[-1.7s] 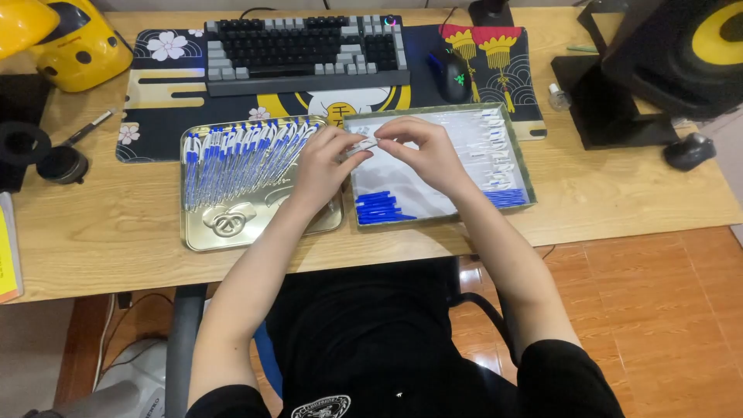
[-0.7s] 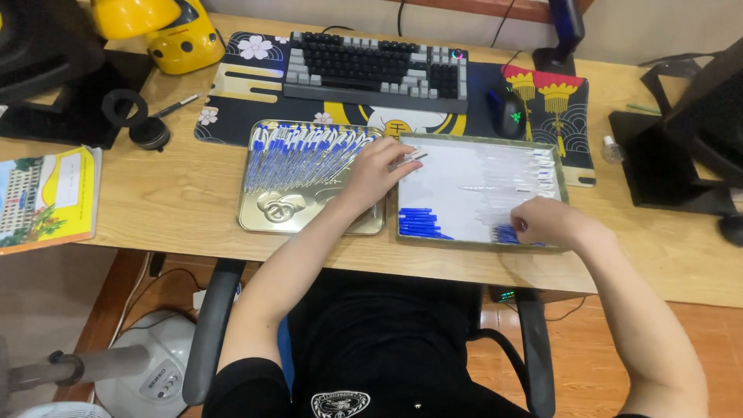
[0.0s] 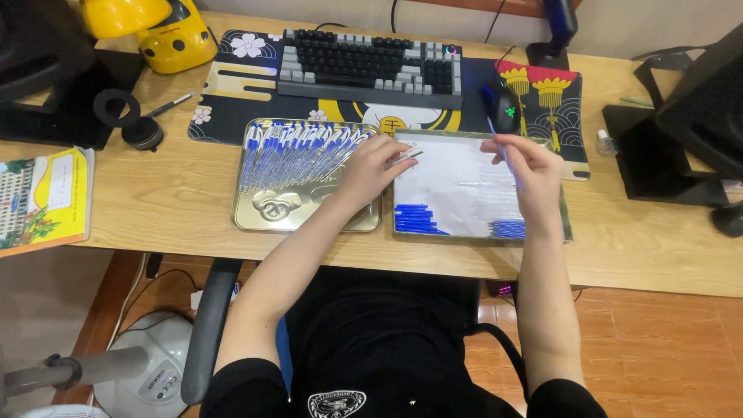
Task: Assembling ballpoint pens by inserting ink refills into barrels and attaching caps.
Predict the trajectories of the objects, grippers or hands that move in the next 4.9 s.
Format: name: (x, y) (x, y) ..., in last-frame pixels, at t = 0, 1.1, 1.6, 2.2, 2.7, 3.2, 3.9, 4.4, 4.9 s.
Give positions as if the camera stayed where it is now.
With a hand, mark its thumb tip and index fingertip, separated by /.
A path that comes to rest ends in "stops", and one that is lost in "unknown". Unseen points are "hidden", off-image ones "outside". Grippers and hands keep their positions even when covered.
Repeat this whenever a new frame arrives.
thin blue ink refill: (503, 151) (408, 154) (412, 159) (412, 164) hidden hidden hidden hidden hidden
blue pen plunger cap: hidden hidden (425, 210) (448, 161) (461, 162) (446, 162) (419, 167) (418, 164) (410, 142)
left hand: (412, 163)/(410, 152) (412, 162)/(409, 149) (415, 167)/(412, 154) (415, 170)/(413, 157) (414, 170)/(412, 156) (414, 170)/(413, 158) (418, 173)/(420, 163) (417, 172)/(414, 158) (403, 154)/(392, 146)
right hand: (500, 146)/(494, 138) (426, 175)/(424, 169) (422, 205)/(416, 202) (448, 150)/(442, 135) (437, 155)/(435, 147) (427, 162)/(427, 155) (415, 172)/(410, 147) (399, 171)/(406, 132) (433, 159)/(422, 146)

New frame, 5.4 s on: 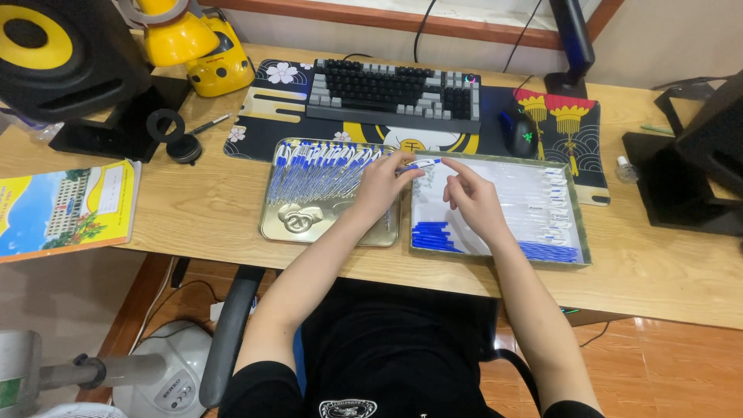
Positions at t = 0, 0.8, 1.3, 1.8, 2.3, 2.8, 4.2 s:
clear pen barrel with white clip: (410, 166) (438, 164) (440, 165) (413, 166) (381, 206) stops
clear pen barrel with white clip: hidden hidden hidden hidden hidden (523, 194) (441, 162)
left hand: (423, 173)/(416, 158) (421, 175)/(421, 165) (423, 177)/(422, 169) (425, 172)/(421, 162) (379, 180)/(373, 163) (388, 162)/(384, 161) (419, 159)/(419, 192)
right hand: (451, 177)/(443, 159) (469, 174)/(457, 162) (465, 177)/(454, 165) (472, 173)/(459, 160) (476, 171)/(464, 162) (514, 201)/(505, 191) (436, 189)/(445, 191)

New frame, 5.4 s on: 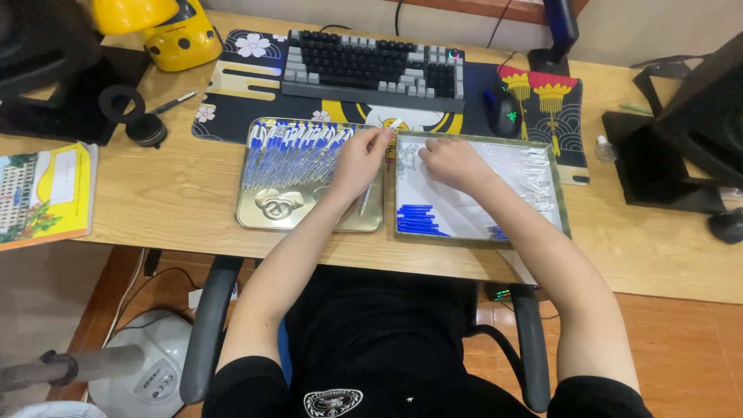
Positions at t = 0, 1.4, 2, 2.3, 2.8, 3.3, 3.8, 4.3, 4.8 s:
clear pen barrel with white clip: (385, 132) (394, 147) (394, 148) (399, 148) (398, 148) (400, 150) stops
thin blue ink refill: hidden hidden hidden (517, 227) (537, 217) (449, 149) (430, 160) (402, 152) (408, 154)
left hand: (392, 130)/(393, 139) (404, 155)/(398, 141) (404, 155)/(398, 143) (407, 155)/(402, 142) (409, 155)/(403, 146) (408, 158)/(404, 145) (408, 163)/(409, 153) (407, 158)/(402, 145) (407, 161)/(404, 148)
right hand: (432, 163)/(426, 161) (416, 144)/(413, 137) (441, 186)/(437, 182) (525, 236)/(524, 232) (529, 207)/(531, 220) (465, 156)/(457, 149) (448, 163)/(442, 157) (430, 190)/(427, 187) (421, 210)/(426, 203)

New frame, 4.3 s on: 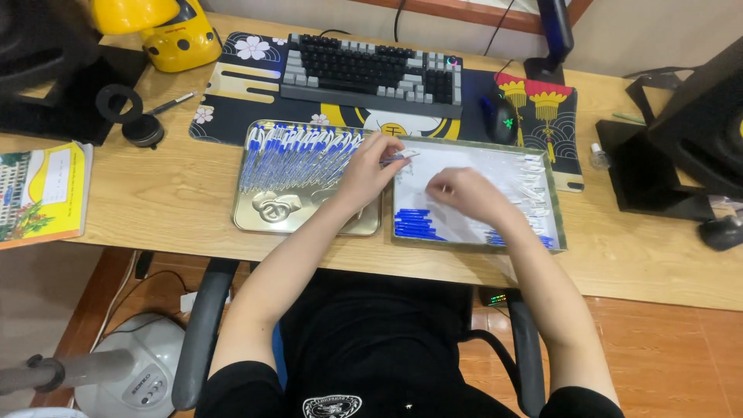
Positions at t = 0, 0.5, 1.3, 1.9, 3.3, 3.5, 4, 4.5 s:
blue pen plunger cap: hidden (423, 209) (438, 159) (449, 170) (434, 165) (434, 165) (427, 167) (428, 144)
right hand: (429, 196)/(426, 192) (419, 214)/(424, 208) (446, 162)/(442, 153) (450, 176)/(445, 166) (441, 165)/(437, 162) (440, 166)/(436, 162) (429, 167)/(425, 163) (446, 160)/(438, 143)

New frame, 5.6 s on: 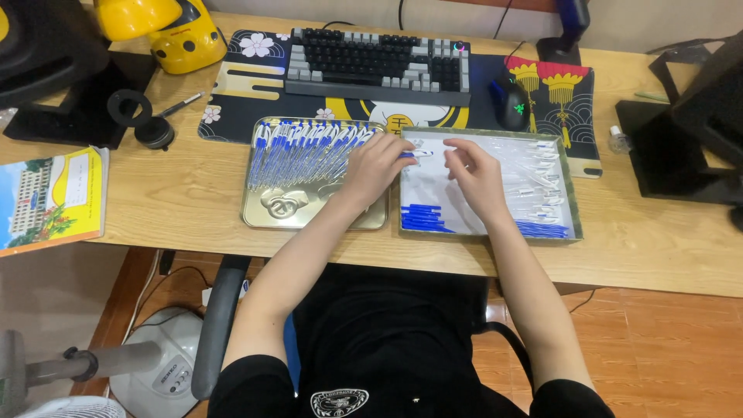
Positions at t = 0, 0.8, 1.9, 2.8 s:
clear pen barrel with white clip: (410, 153) (414, 144) (408, 142) (404, 139)
left hand: (416, 158)/(412, 148) (408, 149)/(410, 139) (403, 146)/(402, 120) (401, 145)/(399, 113)

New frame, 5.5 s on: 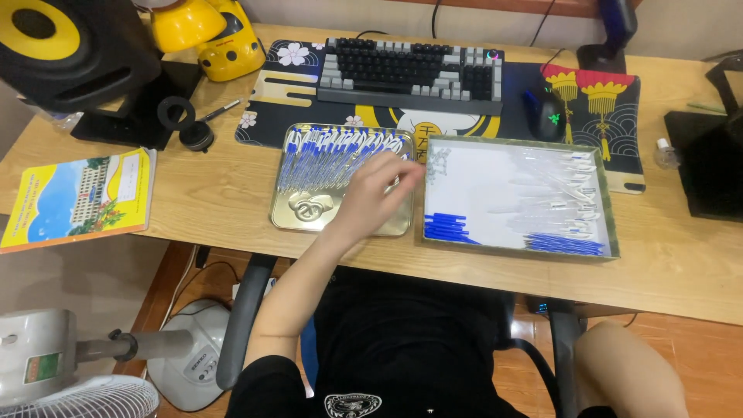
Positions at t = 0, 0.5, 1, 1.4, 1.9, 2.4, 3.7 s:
clear pen barrel with white clip: hidden hidden hidden hidden hidden (542, 178) (396, 111)
left hand: (420, 178)/(425, 172) outside/(365, 417) (358, 402)/(353, 415) (369, 407)/(353, 406) (429, 170)/(434, 174) (424, 155)/(426, 160) (388, 139)/(385, 103)

